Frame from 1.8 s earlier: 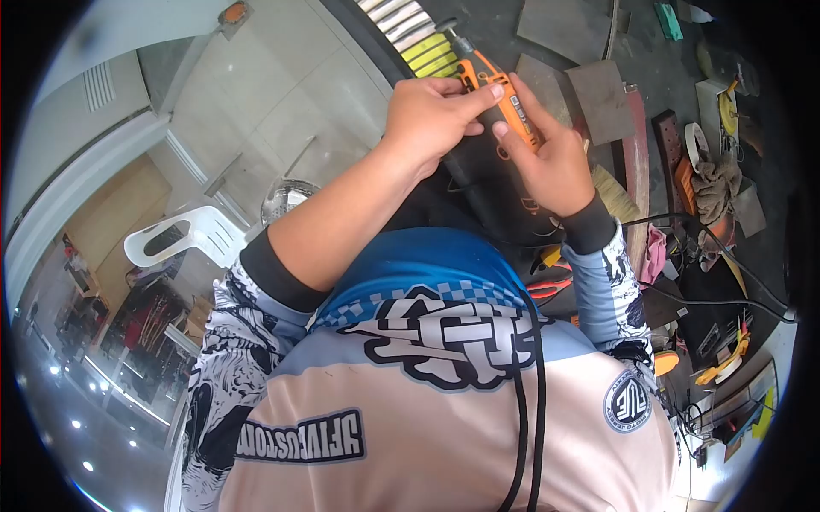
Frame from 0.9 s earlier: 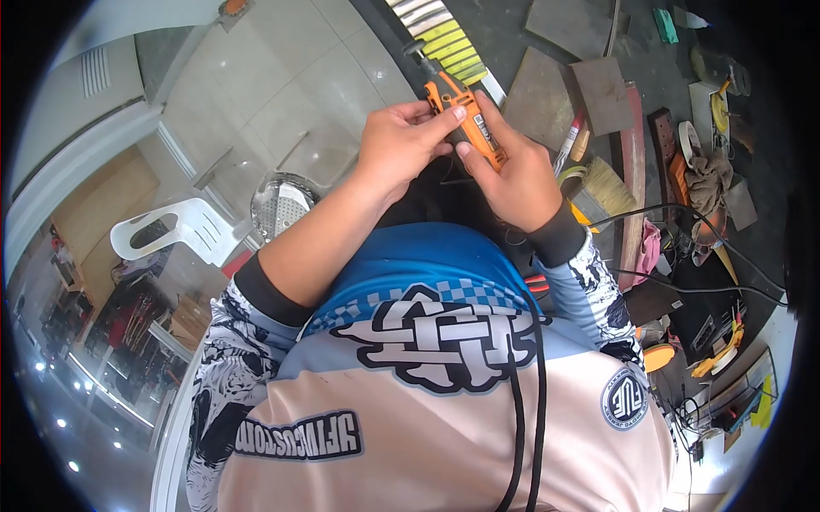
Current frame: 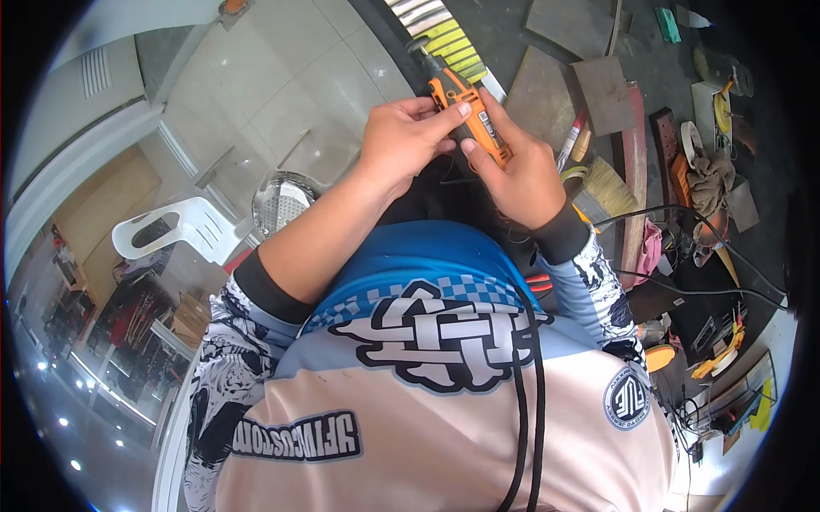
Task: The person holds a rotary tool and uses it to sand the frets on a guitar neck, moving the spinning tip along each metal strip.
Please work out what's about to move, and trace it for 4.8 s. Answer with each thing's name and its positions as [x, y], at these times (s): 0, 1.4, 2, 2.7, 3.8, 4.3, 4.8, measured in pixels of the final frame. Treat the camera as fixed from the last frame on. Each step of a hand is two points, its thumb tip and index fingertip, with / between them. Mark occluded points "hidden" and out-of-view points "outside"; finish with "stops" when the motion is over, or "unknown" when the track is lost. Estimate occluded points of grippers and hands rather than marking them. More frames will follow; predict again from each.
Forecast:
orange and gray rotary tool: [471, 119] [493, 139] [475, 133] [479, 126] [527, 111] [481, 152] [475, 142]
left hand: [466, 105]/[455, 108] [491, 126]/[477, 127] [469, 121]/[461, 120] [475, 113]/[466, 116] [531, 94]/[507, 101] [476, 140]/[468, 139] [465, 132]/[461, 130]
right hand: [466, 146]/[484, 93] [488, 170]/[506, 113] [471, 161]/[489, 105] [475, 154]/[491, 102] [522, 130]/[533, 85] [477, 182]/[496, 122] [471, 170]/[491, 113]

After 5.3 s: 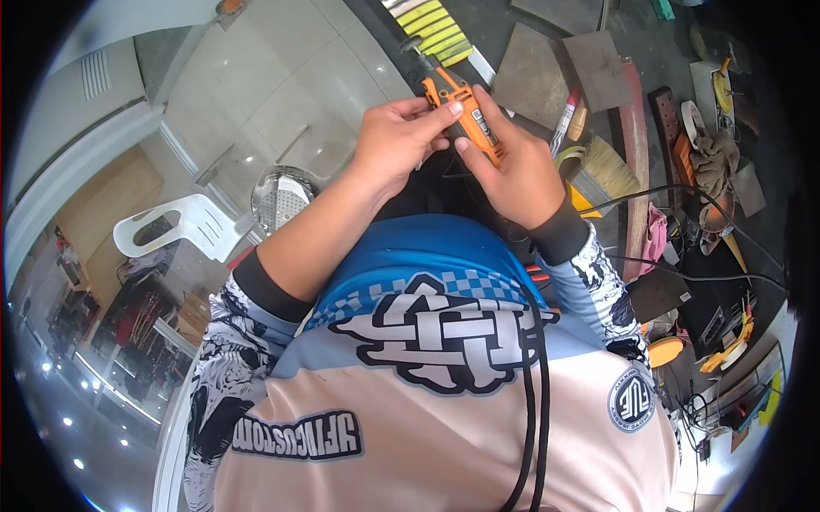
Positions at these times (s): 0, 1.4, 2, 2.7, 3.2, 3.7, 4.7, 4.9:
orange and gray rotary tool: [465, 118] [524, 99] [465, 141] [467, 127] [478, 121] [498, 113] [469, 143] [469, 140]
left hand: [458, 101]/[453, 107] [529, 79]/[505, 87] [457, 128]/[454, 125] [458, 112]/[454, 113] [470, 108]/[464, 109] [494, 99]/[482, 101] [458, 131]/[455, 130] [457, 127]/[454, 126]
right hand: [460, 146]/[480, 88] [520, 118]/[532, 74] [459, 168]/[479, 107] [464, 155]/[482, 95] [474, 149]/[493, 93] [492, 139]/[510, 87] [468, 171]/[483, 110] [468, 169]/[483, 108]

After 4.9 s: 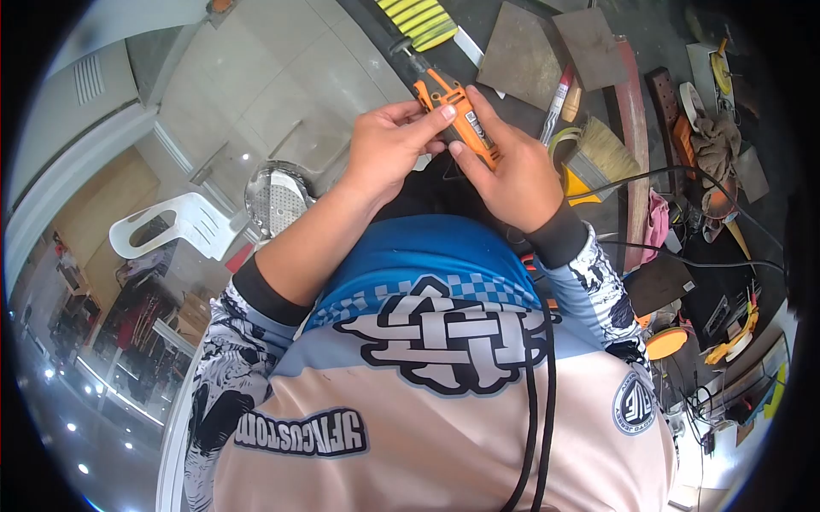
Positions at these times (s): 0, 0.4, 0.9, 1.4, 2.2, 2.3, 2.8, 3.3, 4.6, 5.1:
orange and gray rotary tool: [459, 122] [461, 118] [474, 110] [504, 96] [460, 139] [458, 136] [463, 127] [471, 122] [454, 130] [261, 172]
left hand: [446, 108]/[443, 109] [448, 106]/[444, 106] [465, 99]/[459, 99] [499, 82]/[485, 83] [448, 129]/[446, 127] [445, 126]/[443, 124] [454, 114]/[449, 115] [462, 110]/[455, 108] [446, 109]/[441, 105] [225, 127]/[255, 124]
right hand: [458, 151]/[472, 87] [457, 147]/[474, 84] [471, 138]/[489, 81] [499, 122]/[515, 71] [459, 168]/[473, 103] [457, 165]/[471, 101] [462, 154]/[477, 92] [470, 149]/[486, 89] [446, 162]/[468, 90] [297, 255]/[272, 143]

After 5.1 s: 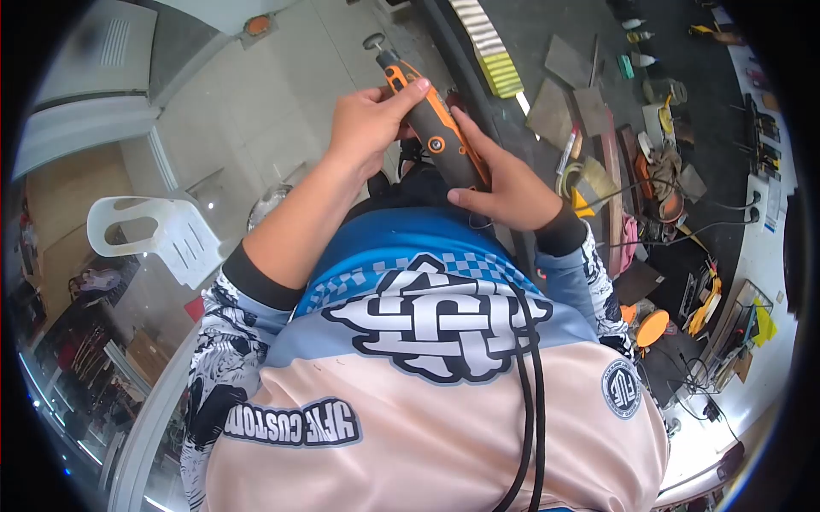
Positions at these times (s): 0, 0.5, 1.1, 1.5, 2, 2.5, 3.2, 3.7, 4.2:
orange and gray rotary tool: [433, 125] [449, 5] outside outside outside outside outside outside outside
left hand: [425, 80]/[417, 96] outside outside outside outside outside outside outside outside
right hand: [449, 196]/[457, 107] [476, 56]/outside outside outside outside outside outside outside outside

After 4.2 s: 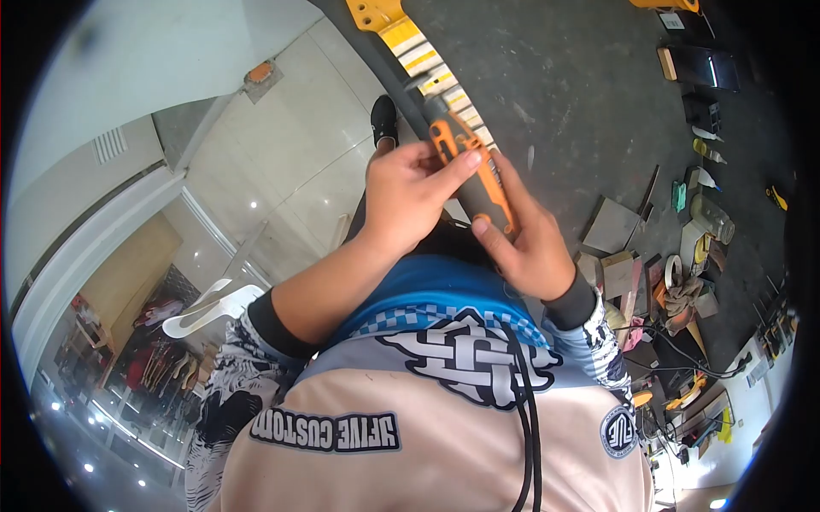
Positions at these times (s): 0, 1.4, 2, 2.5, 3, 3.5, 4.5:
orange and gray rotary tool: [473, 174] [476, 157] [485, 151] [510, 139] [492, 193] [480, 181] [484, 176]
left hand: [473, 151]/[467, 147] [474, 127]/[464, 138] [486, 121]/[472, 132] [516, 109]/[501, 119] [489, 175]/[485, 173] [485, 171]/[477, 164] [490, 164]/[482, 166]
right hand: [479, 218]/[501, 147] [484, 185]/[491, 139] [493, 177]/[498, 134] [518, 162]/[522, 123] [497, 231]/[511, 165] [480, 211]/[492, 153] [485, 208]/[496, 151]

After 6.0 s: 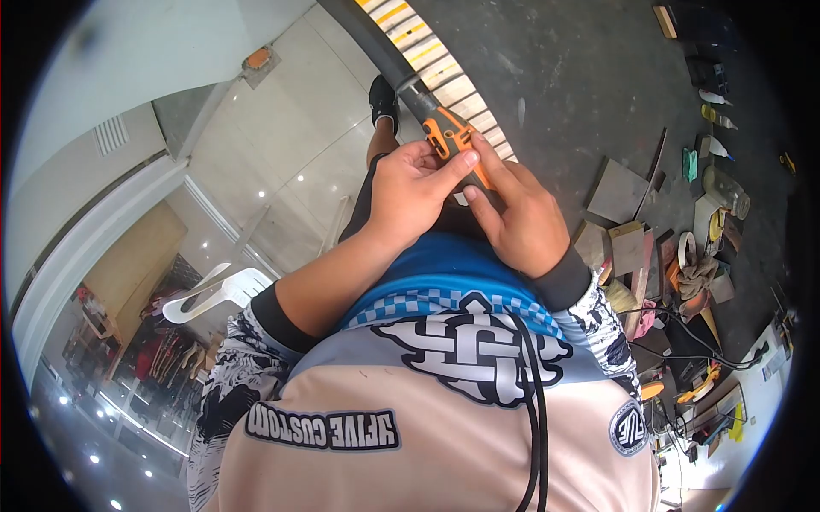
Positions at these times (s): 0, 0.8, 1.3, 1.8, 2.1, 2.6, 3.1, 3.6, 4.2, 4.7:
orange and gray rotary tool: [466, 163] [472, 150] [482, 142] [504, 131] [515, 129] [479, 180] [482, 171] [486, 167] [506, 157] [527, 161]
left hand: [470, 151]/[465, 151] [475, 136]/[470, 136] [483, 129]/[476, 130] [512, 118]/[498, 120] [521, 114]/[506, 118] [479, 168]/[472, 169] [482, 159]/[479, 156] [486, 156]/[480, 155] [512, 145]/[499, 145] [537, 151]/[519, 150]
right hand: [472, 194]/[477, 132] [475, 180]/[482, 121] [484, 171]/[491, 114] [505, 157]/[515, 104] [515, 151]/[528, 101] [481, 213]/[489, 152] [485, 202]/[493, 143] [489, 197]/[497, 141] [508, 185]/[518, 130] [527, 188]/[542, 136]

